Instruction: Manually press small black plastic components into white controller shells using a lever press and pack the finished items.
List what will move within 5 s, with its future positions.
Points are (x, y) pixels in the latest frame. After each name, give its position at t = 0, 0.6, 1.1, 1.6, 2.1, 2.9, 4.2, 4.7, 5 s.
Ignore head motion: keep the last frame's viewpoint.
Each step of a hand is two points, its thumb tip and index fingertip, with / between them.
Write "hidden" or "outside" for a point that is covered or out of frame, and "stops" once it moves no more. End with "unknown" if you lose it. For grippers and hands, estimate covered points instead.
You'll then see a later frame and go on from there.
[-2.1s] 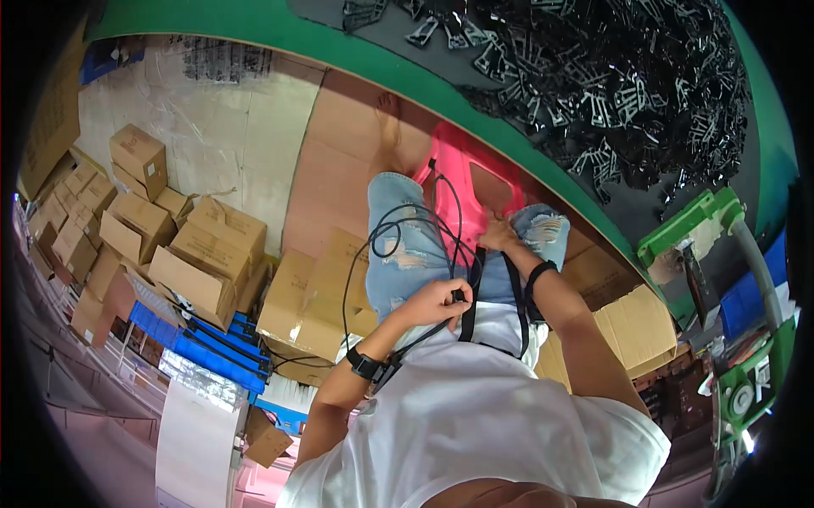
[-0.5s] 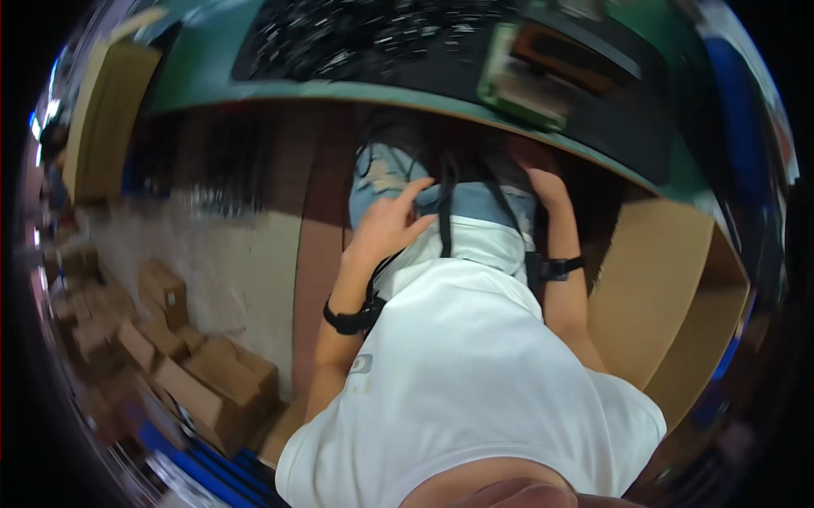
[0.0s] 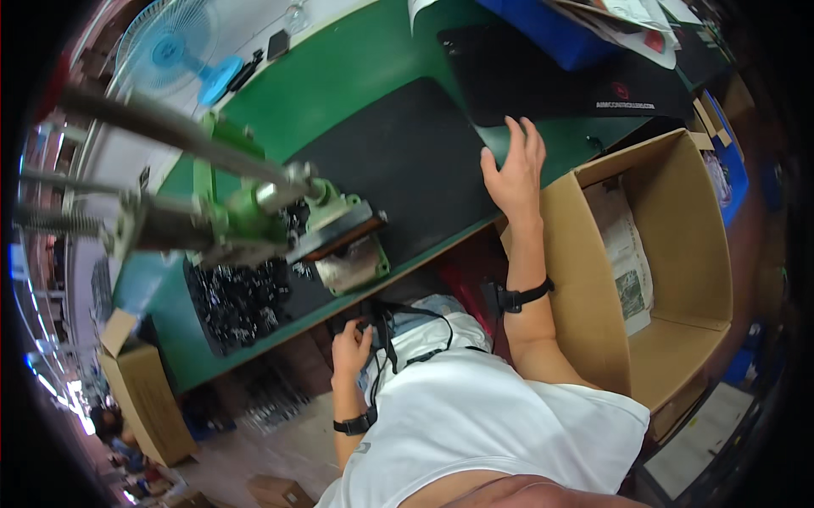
large open cardboard box: (633, 260) (633, 260) (633, 260) (633, 260) (633, 260) (608, 287) (607, 287) (616, 296) (512, 314)
newspaper sheet: (623, 260) (623, 260) (623, 260) (623, 260) (623, 260) (623, 260) (591, 264) (688, 302) (549, 238)
left hand: (371, 329)/(363, 324) (360, 317)/(355, 305) (362, 317)/(360, 310) (363, 324)/(354, 312) (357, 310)/(356, 298) (509, 346)/(520, 316) (500, 349)/(511, 334) (523, 333)/(544, 308) (483, 326)/(493, 288)
right hand: (491, 150)/(510, 120) (543, 123)/(576, 120) (453, 216)/(456, 206) (305, 294)/(292, 285) (613, 293)/(637, 268) (505, 368)/(520, 354) (564, 332)/(569, 326) (700, 408)/(717, 383) (499, 371)/(520, 341)

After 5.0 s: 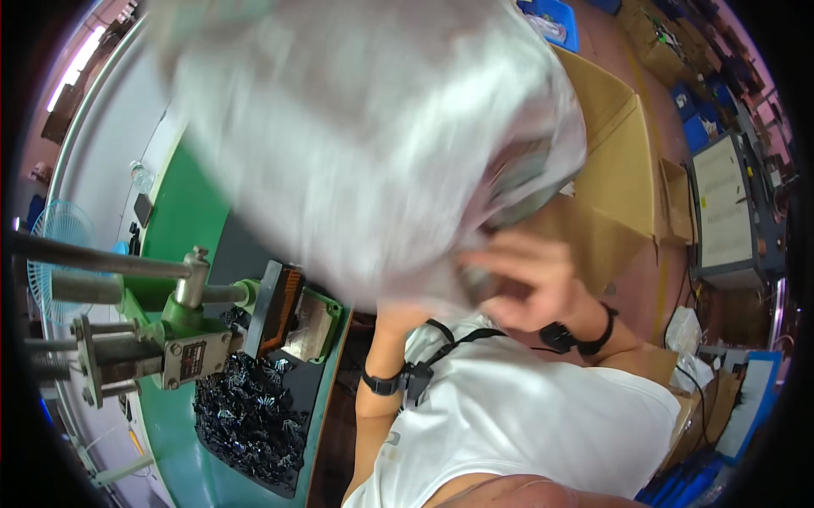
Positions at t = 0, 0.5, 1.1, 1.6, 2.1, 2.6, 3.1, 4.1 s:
newspaper sheet: (382, 146) (349, 244) (509, 41) (433, 18) (347, 45) hidden hidden hidden
left hand: (452, 288)/(423, 249) (425, 267)/(420, 255) (393, 377)/(391, 371) (413, 398)/(400, 396) (421, 386)/(410, 387) (422, 389)/(411, 389) (432, 388)/(424, 384) (466, 406)/(474, 391)
right hand: (485, 300)/(474, 260) (489, 253)/(475, 186) (587, 108)/(582, 62) (498, 42)/(497, 15) (298, 28)/(294, 10) (242, 43)/(240, 32) (240, 43)/(241, 34) outside

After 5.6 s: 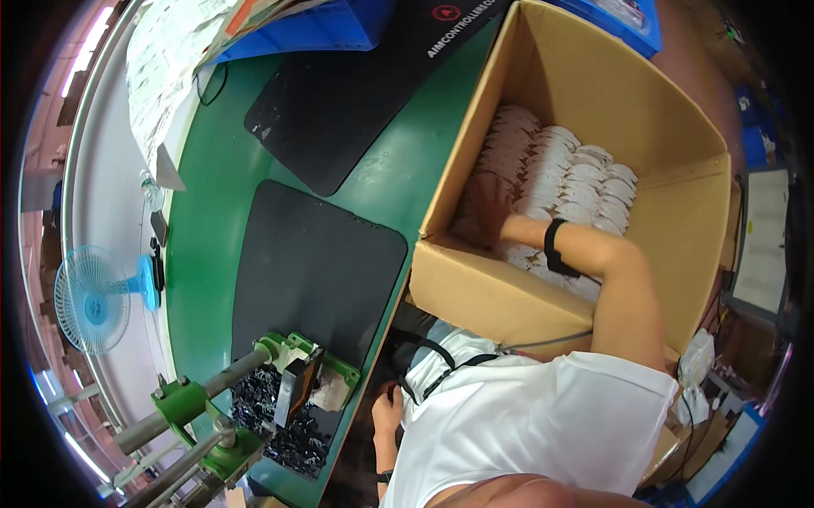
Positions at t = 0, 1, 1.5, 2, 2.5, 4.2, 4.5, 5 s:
stack of white controller shells: (486, 203) (490, 197) (493, 223) (509, 194) (315, 243) (319, 251) stops
stack of white controller shells: (511, 137) (511, 137) (511, 137) hidden hidden (515, 158) (512, 163) (519, 159)
left hand: (398, 389)/(393, 385) (402, 378)/(396, 370) (404, 376)/(396, 368) (403, 373)/(396, 366) (398, 370)/(393, 364) stops
right hand: (470, 237)/(470, 184) (476, 219)/(471, 182) (477, 233)/(467, 196) (520, 204)/(511, 153) (344, 243)/(290, 188) (508, 177)/(498, 128) (510, 180)/(497, 136) (518, 174)/(502, 136)

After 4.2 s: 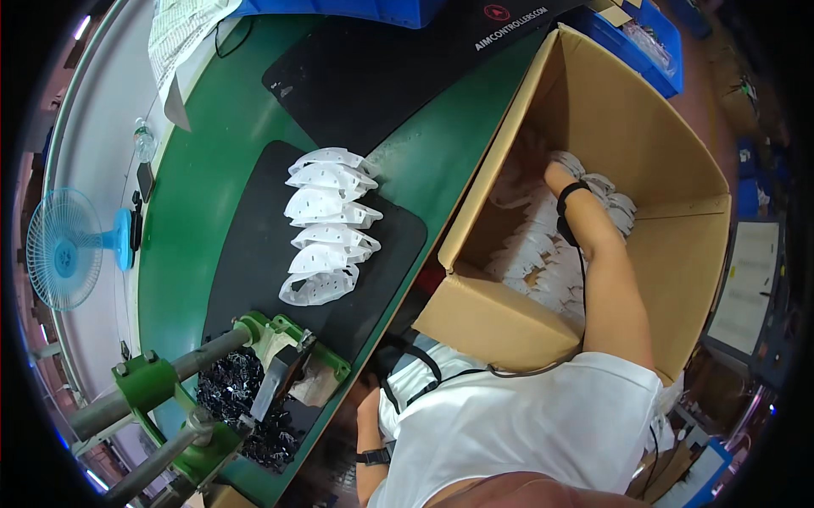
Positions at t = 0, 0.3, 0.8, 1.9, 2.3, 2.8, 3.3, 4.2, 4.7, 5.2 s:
stack of white controller shells: (521, 171) (519, 175) (526, 173) (424, 92) (406, 108) (403, 115) stops
stack of white controller shells: (556, 177) (556, 177) (556, 177) (556, 177) (556, 177) (556, 177) (553, 192) (546, 192) (535, 178) (541, 169)
right hand: (512, 189)/(510, 139) (514, 192)/(509, 147) (523, 187)/(513, 148) (446, 112)/(386, 71) (444, 115)/(381, 65) (563, 180)/(570, 142) (549, 233)/(548, 201) (545, 211)/(552, 175) (555, 187)/(560, 153) (554, 176)/(558, 151)

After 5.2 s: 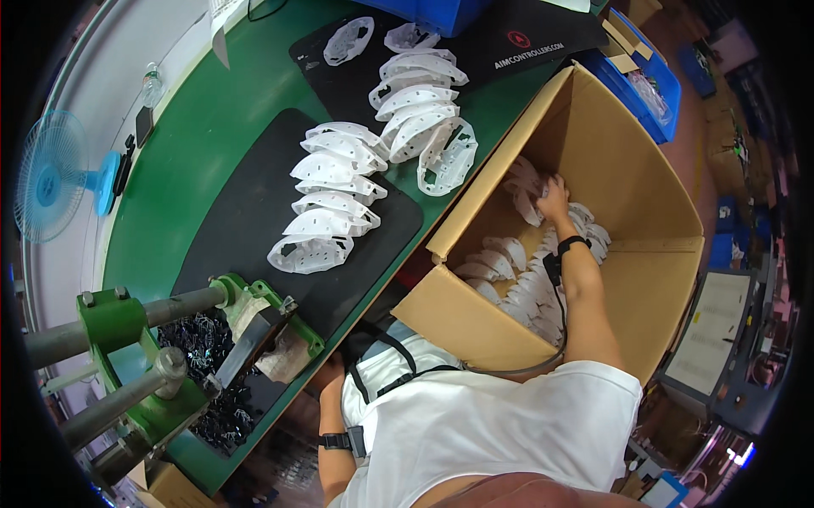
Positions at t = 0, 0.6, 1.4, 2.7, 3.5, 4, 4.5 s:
stack of white controller shells: (527, 190) (607, 166) (251, 157) (268, 179) stops
left hand: (335, 352)/(322, 345) (339, 347)/(325, 334) (336, 345)/(322, 334) (339, 347)/(324, 340) (319, 352)/(313, 346) stops
right hand: (538, 198)/(546, 176) (611, 174)/(621, 139) (298, 130)/(245, 114) (249, 124)/(251, 106) (494, 290)/(506, 249) (478, 289)/(474, 257) (497, 303)/(483, 280)

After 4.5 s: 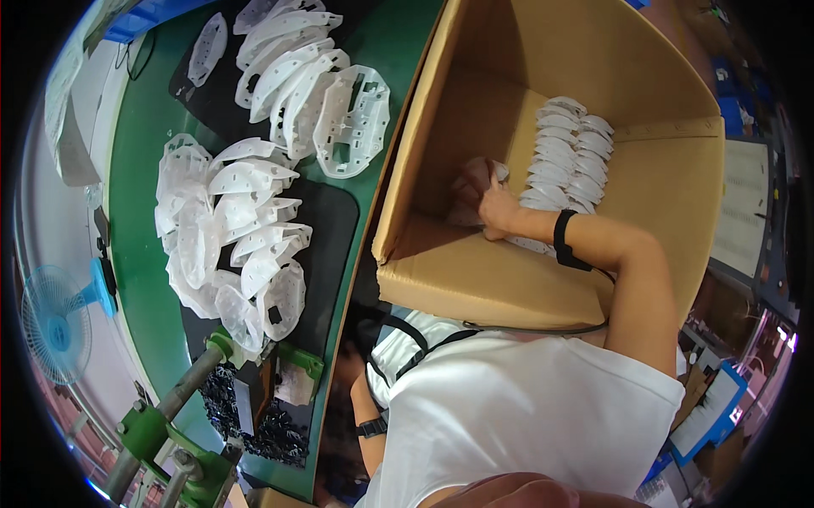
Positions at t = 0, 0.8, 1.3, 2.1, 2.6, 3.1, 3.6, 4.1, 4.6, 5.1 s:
stack of white controller shells: (476, 193) (465, 174) (543, 106) (220, 91) (222, 114) stops
stack of white controller shells: (544, 197) (544, 197) (544, 197) (544, 197) (544, 197) (544, 197) (544, 197) (537, 215) (528, 223) (528, 216)
single white controller shell: (266, 4) (266, 4) (266, 4) (240, 7) (224, 9) outside outside outside hidden hidden
left hand: (346, 343)/(339, 337) (358, 328)/(340, 325) (357, 327)/(340, 322) (355, 325)/(345, 325) (351, 327)/(344, 325) (349, 334)/(338, 330) (340, 341)/(334, 333) (345, 340)/(336, 334) stops
right hand: (506, 232)/(485, 209) (462, 189)/(451, 149) (569, 101)/(554, 42) (257, 56)/(221, 42) (211, 41)/outside outside (543, 219)/(543, 158) (526, 250)/(516, 198) (542, 255)/(520, 205) (531, 226)/(514, 181)

